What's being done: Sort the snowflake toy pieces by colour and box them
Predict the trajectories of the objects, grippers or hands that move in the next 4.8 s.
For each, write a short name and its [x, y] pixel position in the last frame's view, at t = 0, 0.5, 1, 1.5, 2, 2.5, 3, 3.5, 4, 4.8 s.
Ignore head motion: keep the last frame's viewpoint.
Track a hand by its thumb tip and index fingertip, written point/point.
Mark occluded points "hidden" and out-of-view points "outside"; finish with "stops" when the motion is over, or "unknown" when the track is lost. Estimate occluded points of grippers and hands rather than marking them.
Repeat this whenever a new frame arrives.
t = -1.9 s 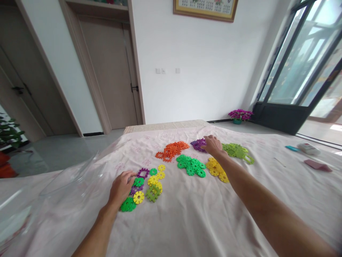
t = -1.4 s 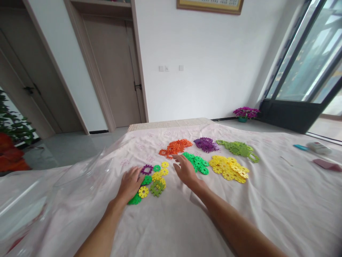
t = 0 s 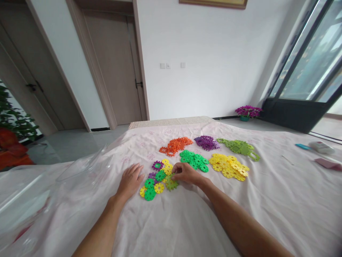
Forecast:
lime green snowflake disc: [171, 183] [196, 151] hidden hidden hidden hidden hidden hidden hidden hidden
green snowflake disc: [160, 176] [160, 176] [160, 176] [160, 176] [160, 176] [164, 177] [165, 177] [165, 178] [187, 156] hidden
right hand: [172, 178]/[173, 175] [198, 150]/[199, 150] unknown

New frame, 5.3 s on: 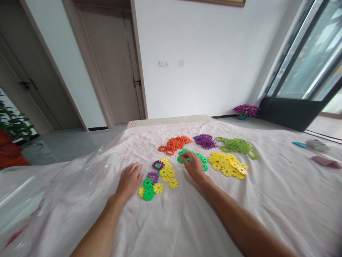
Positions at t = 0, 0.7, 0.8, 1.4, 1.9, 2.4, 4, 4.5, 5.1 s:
purple square toy piece: [158, 165] [159, 164] [162, 166] [165, 161] [202, 145] hidden hidden hidden hidden
purple snowflake piece: [153, 177] [153, 177] [153, 177] [153, 177] [153, 177] [153, 177] [190, 148] hidden hidden
right hand: [183, 157]/[181, 157] [167, 169]/[160, 167] [167, 169]/[162, 167] [169, 163]/[168, 164] [201, 144]/[203, 148] [198, 149]/[196, 144] [191, 149]/[191, 151] [194, 151]/[192, 146] [163, 172]/[164, 170]

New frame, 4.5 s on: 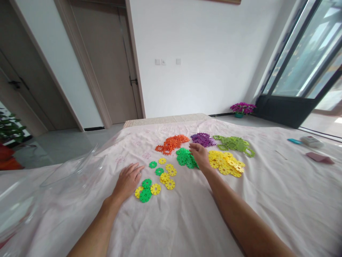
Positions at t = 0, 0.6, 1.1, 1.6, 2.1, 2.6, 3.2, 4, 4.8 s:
small green snowflake disc: [159, 171] [159, 171] [160, 171] [160, 169] [156, 162] [162, 159] hidden hidden hidden
green snowflake disc: [146, 183] [146, 183] [146, 183] [146, 183] [146, 183] [146, 183] [146, 183] [146, 184] [187, 156]
left hand: [139, 174]/[144, 168] [139, 174]/[144, 167] [139, 173]/[143, 167] [139, 175]/[141, 167] [137, 180]/[137, 169] stops
right hand: [191, 150]/[189, 145] [160, 172]/[161, 170] [162, 171]/[163, 171] [162, 169]/[160, 168] [154, 167]/[155, 162] [161, 164]/[161, 160] [163, 173]/[161, 174] [148, 185]/[148, 179] [186, 156]/[185, 154]

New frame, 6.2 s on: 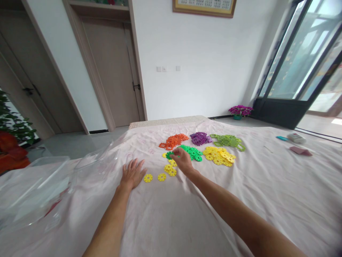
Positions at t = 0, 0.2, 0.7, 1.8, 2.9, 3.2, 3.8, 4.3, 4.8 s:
green snowflake disc: [169, 155] [187, 149] hidden hidden hidden hidden hidden hidden hidden
yellow snowflake disc: [173, 163] [173, 163] [173, 159] [209, 145] hidden hidden hidden hidden hidden
yellow snowflake disc: [168, 168] [168, 168] [168, 168] [168, 168] [168, 168] [168, 168] [169, 168] [171, 166] [204, 146]
right hand: [171, 155]/[173, 154] [187, 149]/[186, 146] [174, 164]/[171, 159] [210, 145]/[208, 144] [207, 148]/[204, 146] [184, 153]/[181, 153] [170, 171]/[169, 166] [172, 165]/[171, 164] [206, 143]/[203, 143]

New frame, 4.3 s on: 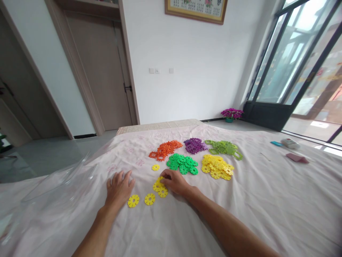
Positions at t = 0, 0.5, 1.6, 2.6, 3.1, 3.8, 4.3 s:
yellow snowflake disc: [161, 181] [199, 156] hidden hidden hidden hidden hidden
yellow snowflake disc: [162, 191] [162, 191] [161, 189] [195, 157] [206, 155] hidden hidden
yellow snowflake disc: [158, 186] [158, 186] [158, 186] [158, 186] [158, 186] [157, 185] [159, 167]
right hand: [162, 181]/[160, 180] [201, 152]/[198, 152] [162, 198]/[162, 186] [197, 153]/[195, 154] [203, 151]/[202, 152] [154, 192]/[155, 184] [158, 170]/[157, 166]

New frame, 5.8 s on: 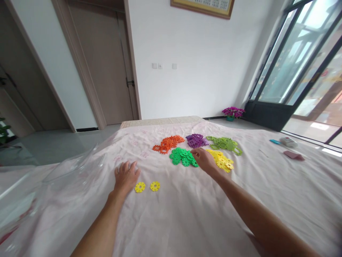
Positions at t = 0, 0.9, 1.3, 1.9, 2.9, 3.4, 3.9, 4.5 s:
yellow snowflake disc: [155, 186] [143, 184] [145, 185] [204, 154] hidden hidden hidden hidden
yellow snowflake disc: [140, 187] [140, 187] [141, 188] [201, 155] hidden hidden hidden hidden
right hand: [194, 155]/[191, 154] [143, 192]/[140, 180] [143, 194]/[141, 186] [204, 156]/[203, 149] [213, 152]/[212, 151] unknown

